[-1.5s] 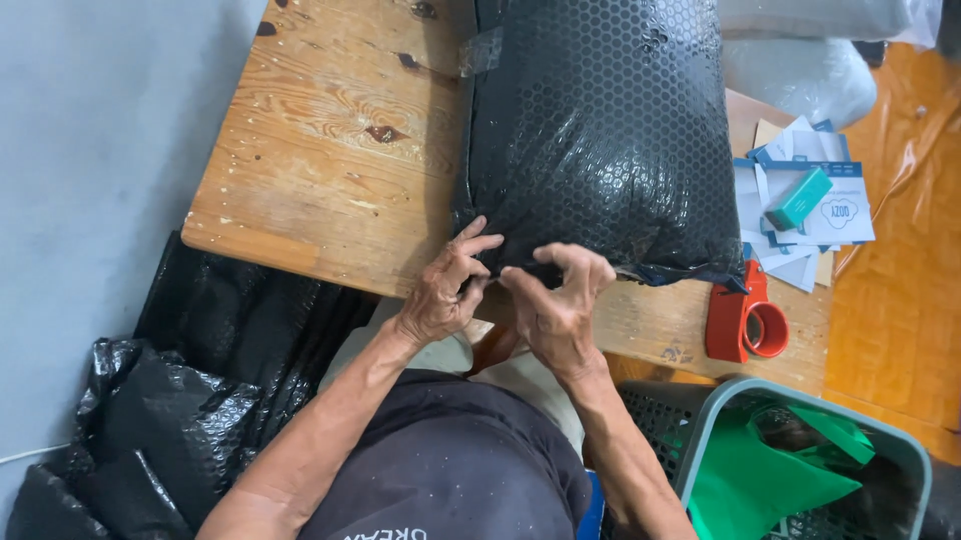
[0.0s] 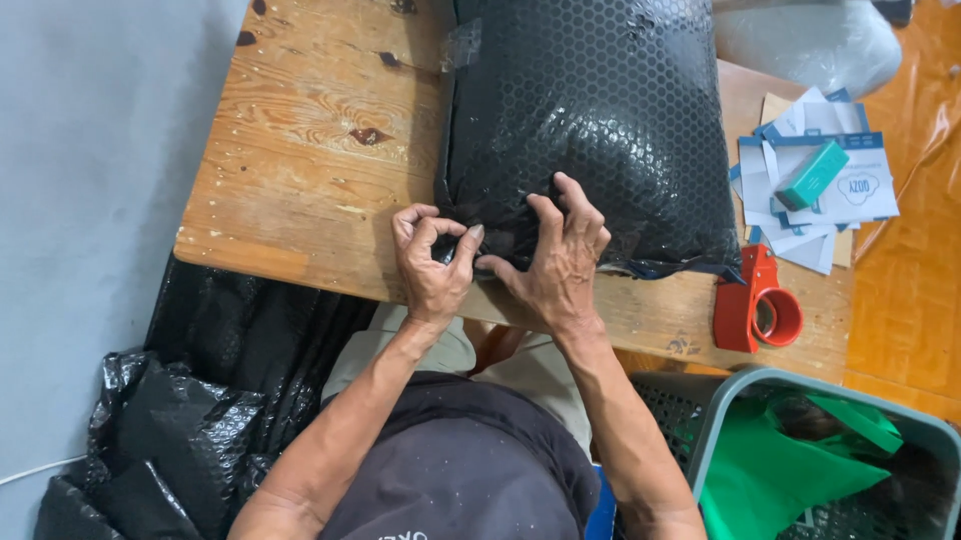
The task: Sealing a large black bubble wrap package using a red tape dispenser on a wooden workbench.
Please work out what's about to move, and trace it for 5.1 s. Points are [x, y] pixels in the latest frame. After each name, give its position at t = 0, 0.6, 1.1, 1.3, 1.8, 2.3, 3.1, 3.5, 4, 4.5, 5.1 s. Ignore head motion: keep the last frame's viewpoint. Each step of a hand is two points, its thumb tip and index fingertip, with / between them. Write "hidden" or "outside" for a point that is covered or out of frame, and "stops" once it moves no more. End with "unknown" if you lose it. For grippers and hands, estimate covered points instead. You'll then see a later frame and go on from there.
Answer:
large black bubble wrap package: [583, 90] [588, 96] [593, 98] [592, 97] [601, 96] [579, 103] [574, 100] [583, 96] [586, 68] [567, 63] [528, 94]
left hand: [478, 228]/[461, 236] [482, 265]/[470, 235] [482, 269]/[466, 232] [484, 244]/[460, 238] [498, 241]/[453, 222] [467, 214]/[439, 154] [453, 216]/[411, 155] [403, 201]/[434, 197] [463, 201]/[455, 178] [467, 150]/[446, 111] [424, 289]/[463, 252]
right hand: [479, 267]/[533, 200] [502, 245]/[540, 204] [502, 277]/[532, 205] [491, 266]/[525, 210] [512, 224]/[535, 183] [634, 209]/[698, 149] [455, 250]/[457, 206] [531, 198]/[596, 124] [600, 143]/[663, 78] [635, 154]/[682, 117] [474, 419]/[426, 359]

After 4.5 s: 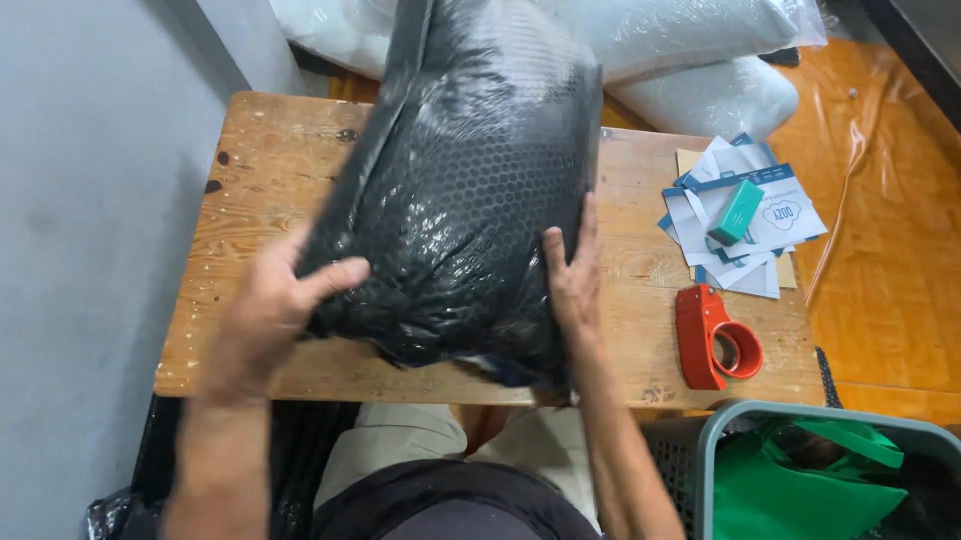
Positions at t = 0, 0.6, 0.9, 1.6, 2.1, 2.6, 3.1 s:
large black bubble wrap package: [468, 177] [440, 208] [439, 233] [437, 243] [450, 243] [442, 251] [448, 279]
left hand: [388, 267]/[370, 236] [377, 392]/[406, 352] [380, 443]/[312, 351] [303, 307]/[261, 265] [360, 158]/[328, 126] [368, 177]/[318, 129] [289, 227]/[292, 231]
right hand: [550, 234]/[588, 194] [438, 514]/[388, 459] [398, 356]/[399, 262] [584, 182]/[613, 149] [544, 157]/[578, 110] [558, 166]/[618, 123] [617, 270]/[674, 236]

